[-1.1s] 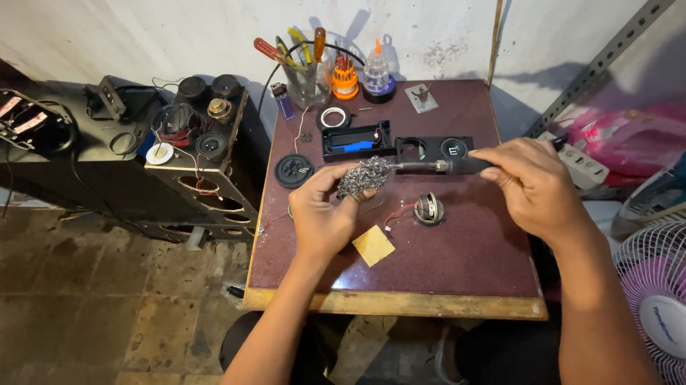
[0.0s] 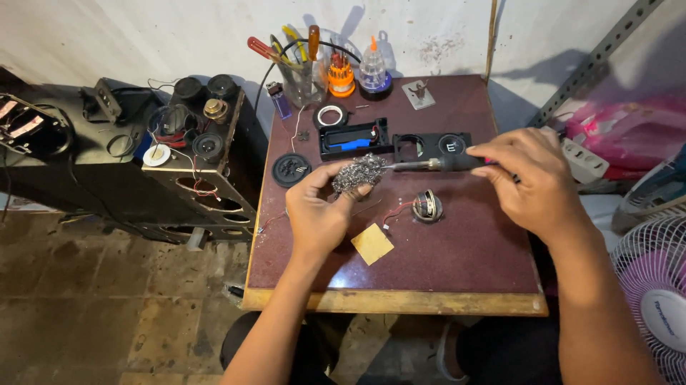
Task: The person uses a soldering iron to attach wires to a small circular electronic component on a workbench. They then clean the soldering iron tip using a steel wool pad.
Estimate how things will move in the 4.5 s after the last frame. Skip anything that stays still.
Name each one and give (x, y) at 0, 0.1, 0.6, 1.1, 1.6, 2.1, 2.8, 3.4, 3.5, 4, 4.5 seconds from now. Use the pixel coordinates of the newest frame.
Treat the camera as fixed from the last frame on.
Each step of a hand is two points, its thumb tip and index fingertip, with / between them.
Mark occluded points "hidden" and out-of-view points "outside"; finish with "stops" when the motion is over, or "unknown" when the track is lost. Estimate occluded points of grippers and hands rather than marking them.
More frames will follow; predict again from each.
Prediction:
steel wool pad: (359, 173) (361, 173) (363, 175) (359, 173) (356, 172) (356, 171) (355, 172) (348, 169) (345, 170) (348, 172) (355, 170)
black-handled soldering iron: (457, 163) (462, 159) (457, 157) (446, 162) (453, 159) (460, 156) (454, 159) (486, 143) (494, 139) (500, 141) (484, 150)
left hand: (367, 185)/(356, 167) (368, 186)/(358, 166) (374, 188)/(362, 168) (368, 186)/(358, 167) (365, 184)/(353, 164) (364, 183)/(352, 163) (364, 183)/(354, 165) (357, 181)/(342, 156) (349, 188)/(341, 155) (347, 191)/(344, 154) (362, 182)/(352, 153)
right hand: (476, 166)/(473, 154) (482, 162)/(484, 151) (479, 157)/(479, 150) (472, 157)/(469, 153) (478, 158)/(475, 152) (480, 158)/(481, 147) (477, 158)/(474, 151) (497, 152)/(498, 135) (505, 150)/(503, 132) (508, 150)/(512, 135) (495, 157)/(505, 140)

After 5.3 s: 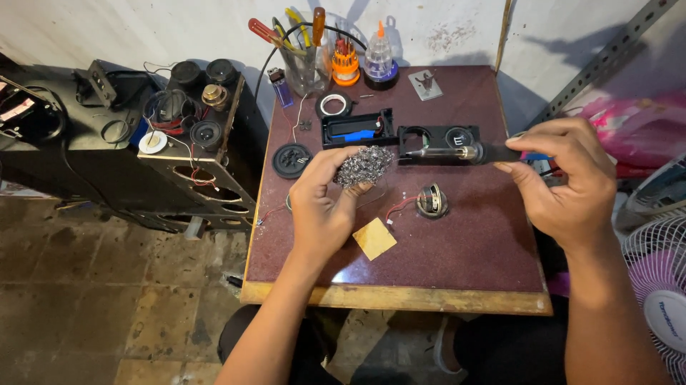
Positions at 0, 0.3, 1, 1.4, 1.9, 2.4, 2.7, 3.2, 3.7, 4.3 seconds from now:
black-handled soldering iron: (492, 153) (484, 156) (460, 160) (457, 159) (458, 158) (466, 157) (456, 159) stops
left hand: (358, 180)/(361, 151) (347, 187)/(361, 153) (342, 195)/(366, 156) (356, 185)/(366, 155) (357, 179)/(361, 155) (341, 191)/(361, 156) (339, 193)/(362, 156) (357, 179)/(363, 157) (342, 192)/(362, 156) (344, 190)/(363, 157)
right hand: (497, 157)/(514, 142) (494, 157)/(511, 143) (481, 157)/(486, 155) (480, 158)/(482, 155) (484, 158)/(482, 155) (490, 155)/(489, 152) (477, 160)/(478, 155) (486, 155)/(485, 153) (485, 154)/(487, 152) (482, 158)/(481, 153)

